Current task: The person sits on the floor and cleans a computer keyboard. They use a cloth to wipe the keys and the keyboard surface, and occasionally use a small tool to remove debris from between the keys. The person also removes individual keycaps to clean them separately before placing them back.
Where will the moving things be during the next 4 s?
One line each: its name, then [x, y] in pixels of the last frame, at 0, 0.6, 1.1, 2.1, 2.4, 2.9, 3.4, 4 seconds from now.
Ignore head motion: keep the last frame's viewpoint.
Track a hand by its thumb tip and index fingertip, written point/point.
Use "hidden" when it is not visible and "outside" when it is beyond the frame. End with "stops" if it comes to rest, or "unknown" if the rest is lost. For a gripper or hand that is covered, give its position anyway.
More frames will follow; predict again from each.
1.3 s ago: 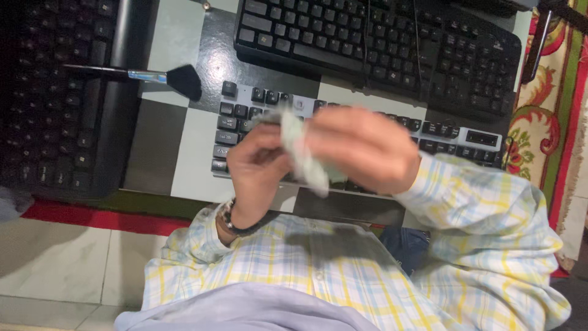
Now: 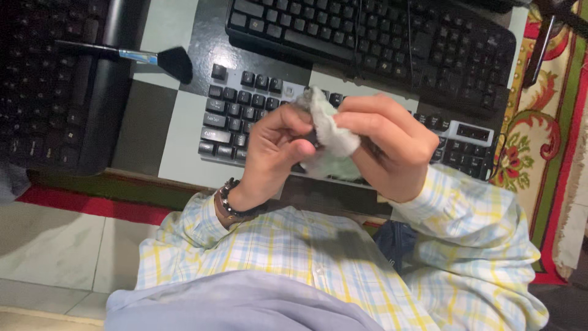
light green cleaning cloth: [331, 138] [324, 174] [296, 216] [305, 218] [305, 216] [302, 216] [302, 213] [379, 85]
black keycap: [311, 136] [241, 101] hidden hidden [290, 89] [286, 93] [287, 102] [287, 102]
left hand: [305, 148]/[306, 134] [235, 111]/[239, 92] [279, 94]/[275, 82] [304, 97]/[290, 80] [300, 88]/[288, 75] [290, 90]/[290, 77] [298, 90]/[299, 82] [302, 102]/[305, 85]
right hand: [341, 143]/[337, 132] [338, 194]/[332, 185] [315, 241]/[298, 232] [321, 245]/[307, 238] [321, 244]/[308, 235] [322, 243]/[307, 233] [321, 239]/[309, 229] [389, 95]/[392, 72]

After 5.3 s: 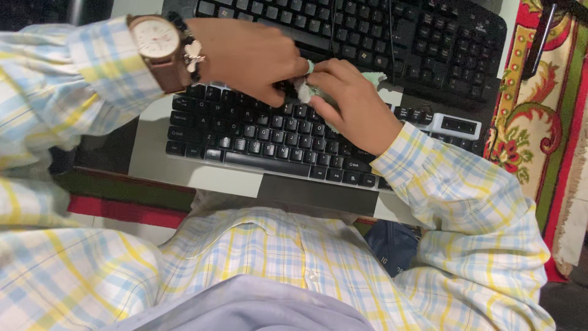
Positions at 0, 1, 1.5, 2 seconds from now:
light green cleaning cloth: [333, 88] [215, 63] [45, 104] hidden
black keycap: [289, 89] [174, 223] [95, 207] [105, 158]
left hand: [295, 86]/[296, 63] [202, 225]/[199, 207] [159, 205]/[137, 191] [161, 160]/[139, 146]
right hand: [313, 105]/[311, 81] [236, 69]/[211, 58] [52, 76]/[56, 44] unknown

